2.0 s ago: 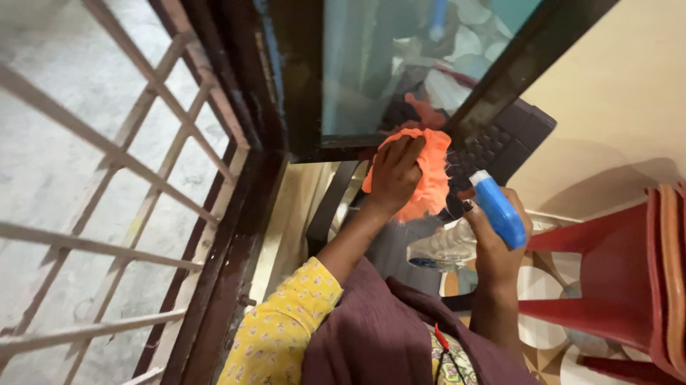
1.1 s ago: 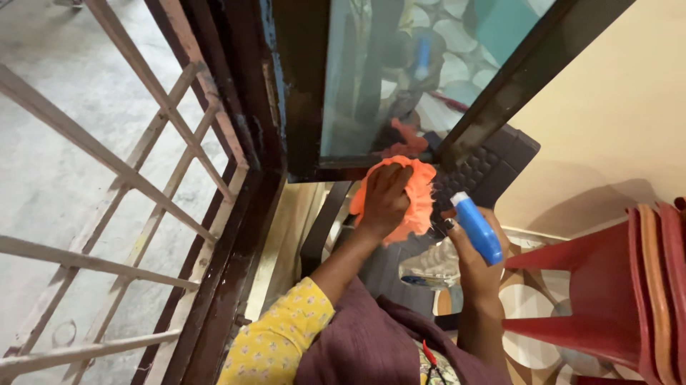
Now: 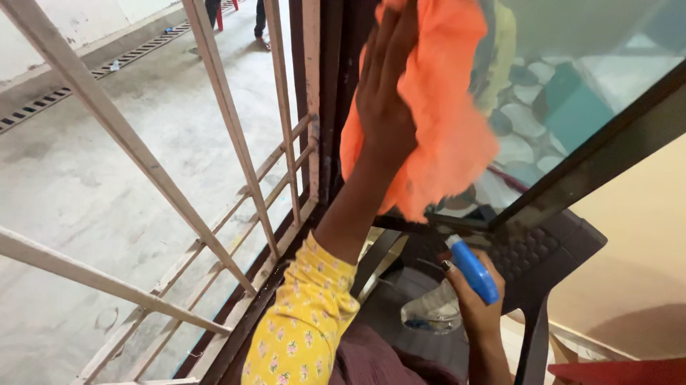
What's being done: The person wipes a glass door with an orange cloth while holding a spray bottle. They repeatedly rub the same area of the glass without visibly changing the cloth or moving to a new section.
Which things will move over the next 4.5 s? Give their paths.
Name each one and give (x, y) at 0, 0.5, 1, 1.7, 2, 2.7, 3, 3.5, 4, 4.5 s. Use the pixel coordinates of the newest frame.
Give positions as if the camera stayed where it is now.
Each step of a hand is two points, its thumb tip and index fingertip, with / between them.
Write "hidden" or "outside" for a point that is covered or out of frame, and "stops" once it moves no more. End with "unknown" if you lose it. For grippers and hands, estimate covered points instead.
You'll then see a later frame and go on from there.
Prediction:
orange cloth: (427, 107) (390, 203) (407, 137) (461, 245) (492, 255) (534, 211) (443, 230) (412, 227) (420, 232) (422, 233)
clear spray bottle with blue head: (452, 291) (455, 292) (470, 299) (512, 329) (523, 330) (515, 334) (502, 331) (489, 326) (470, 312) (487, 322)
dark-framed glass door panel: (525, 102) (525, 102) (525, 102) (474, 142) (505, 130) (505, 126) (500, 147) (497, 155) (487, 169) (487, 171)
left hand: (385, 160)/(389, 137) (386, 169)/(391, 145) (392, 174)/(398, 149) (474, 237)/(495, 215) (512, 271)/(532, 266) (533, 179)/(556, 170) (429, 219)/(435, 218) (410, 212)/(407, 200) (407, 228)/(417, 211) (434, 227)/(439, 214)
right hand: (448, 266)/(451, 252) (453, 269)/(458, 253) (469, 279)/(475, 264) (515, 311)/(523, 295) (519, 308)/(525, 294) (519, 314)/(525, 300) (500, 308)/(506, 295) (485, 307)/(491, 292) (463, 295)/(467, 279) (482, 304)/(487, 288)

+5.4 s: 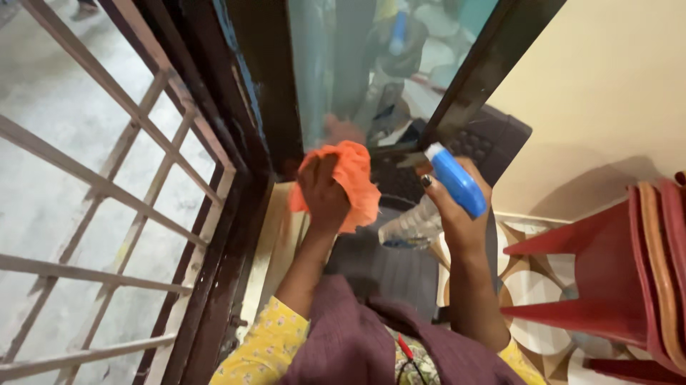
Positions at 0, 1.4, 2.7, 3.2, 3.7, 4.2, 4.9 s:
orange cloth: (343, 186) (379, 177) (396, 196) (375, 194) (389, 190) (357, 189) (331, 190)
clear spray bottle with blue head: (434, 205) (499, 131) (505, 139) (499, 144) (502, 142) (493, 141) (488, 141)
dark-framed glass door panel: (375, 70) (380, 59) (390, 73) (380, 77) (379, 87) (374, 91) (380, 91)
left hand: (345, 175)/(342, 161) (383, 155)/(386, 141) (391, 189)/(395, 180) (396, 179)/(389, 160) (386, 188)/(386, 175) (371, 179)/(364, 167) (341, 170)/(331, 154)
right hand: (427, 180)/(433, 166) (511, 89)/(548, 31) (524, 105)/(554, 44) (519, 108)/(558, 45) (528, 112)/(559, 49) (516, 106)/(540, 54) (498, 106)/(538, 48)

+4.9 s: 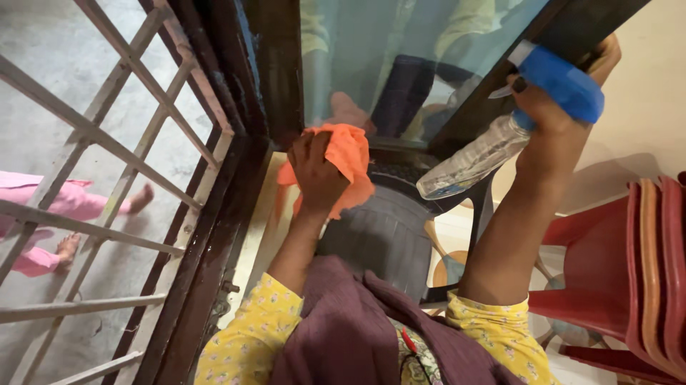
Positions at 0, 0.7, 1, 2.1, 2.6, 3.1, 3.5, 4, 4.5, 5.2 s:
orange cloth: (334, 169) (395, 178) (328, 167) (344, 165) (401, 183) (339, 173) (373, 179) (371, 184) (364, 187) (362, 189)
clear spray bottle with blue head: (506, 130) (501, 134) (497, 134) (506, 133) (505, 137) (499, 136) (500, 136) (502, 148) (481, 157) (476, 158)
dark-framed glass door panel: (397, 66) (391, 73) (394, 67) (398, 61) (403, 58) (407, 50) (410, 43) (431, 0) outside (431, 23)
left hand: (346, 149)/(337, 131) (392, 172)/(394, 151) (332, 149)/(322, 132) (348, 150)/(340, 137) (400, 180)/(404, 167) (342, 158)/(336, 141) (376, 169)/(375, 153) (378, 175)/(377, 156) (386, 172)/(380, 153) (381, 170)/(374, 153)
right hand: (523, 93)/(574, 33) (513, 97)/(561, 40) (514, 94)/(560, 43) (518, 92)/(564, 45) (518, 104)/(556, 54) (517, 108)/(557, 51) (510, 99)/(548, 50) (514, 113)/(557, 62) (499, 129)/(547, 78) (493, 131)/(542, 83)

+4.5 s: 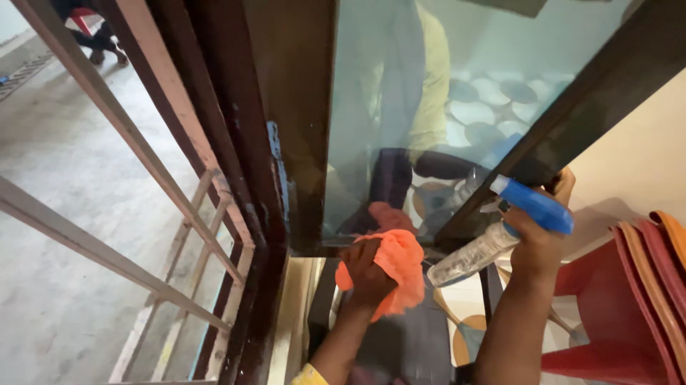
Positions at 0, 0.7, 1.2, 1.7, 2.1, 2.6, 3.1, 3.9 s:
orange cloth: (388, 269) (387, 273) (393, 273) (422, 266) (362, 266) (424, 275) (371, 264) (362, 256)
clear spray bottle with blue head: (499, 235) (494, 236) (512, 240) stops
dark-framed glass door panel: (439, 112) (429, 130) (441, 123) (434, 131) (410, 155) (414, 150) (415, 145) (409, 163)
left hand: (405, 252)/(398, 236) (401, 251)/(392, 237) (406, 257)/(396, 243) (433, 270)/(432, 253) (363, 245)/(352, 238) (423, 265)/(422, 263) (367, 249)/(362, 243) (353, 246)/(348, 237)
right hand: (510, 211)/(538, 165) (504, 211)/(534, 168) (522, 217)/(539, 168) (507, 211)/(515, 198) (513, 219)/(513, 201) (514, 224)/(511, 204) (513, 223)/(510, 206) (514, 223)/(516, 215)

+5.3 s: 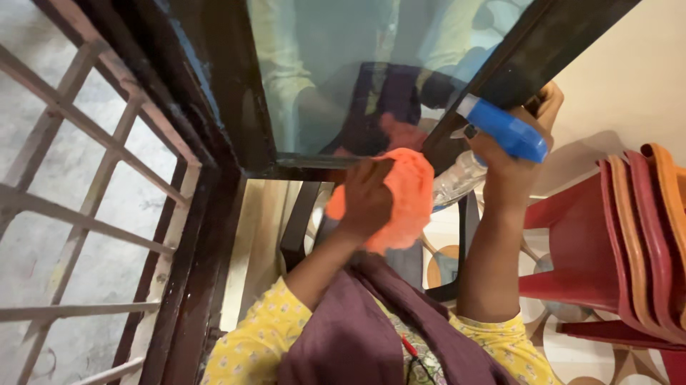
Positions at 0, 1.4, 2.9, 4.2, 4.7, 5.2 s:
orange cloth: (394, 199) (350, 190) (392, 203) (345, 193) (373, 196) (373, 198)
clear spray bottle with blue head: (478, 160) (477, 171) (470, 168) (466, 172) stops
left hand: (386, 192)/(384, 184) (334, 173)/(326, 160) (379, 194)/(380, 179) (343, 174)/(330, 157) (353, 189)/(357, 168) (362, 193)/(362, 177)
right hand: (477, 143)/(483, 129) (478, 145)/(484, 138) (466, 143)/(472, 134) (462, 146)/(473, 142) (461, 144)/(471, 138) (462, 150)/(476, 145)

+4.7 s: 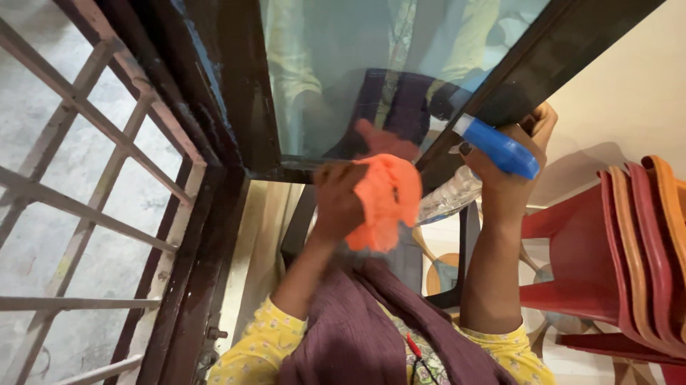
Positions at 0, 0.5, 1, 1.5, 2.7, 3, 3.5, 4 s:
orange cloth: (379, 199) (379, 201) (343, 193) (392, 202) (356, 200) (364, 199) (348, 194) (389, 211)
left hand: (359, 191)/(364, 171) (368, 196)/(369, 180) (344, 179)/(330, 166) (374, 192)/(379, 174) (349, 181)/(341, 164) (370, 190)/(363, 178) (344, 180)/(343, 168) (399, 213)/(408, 185)

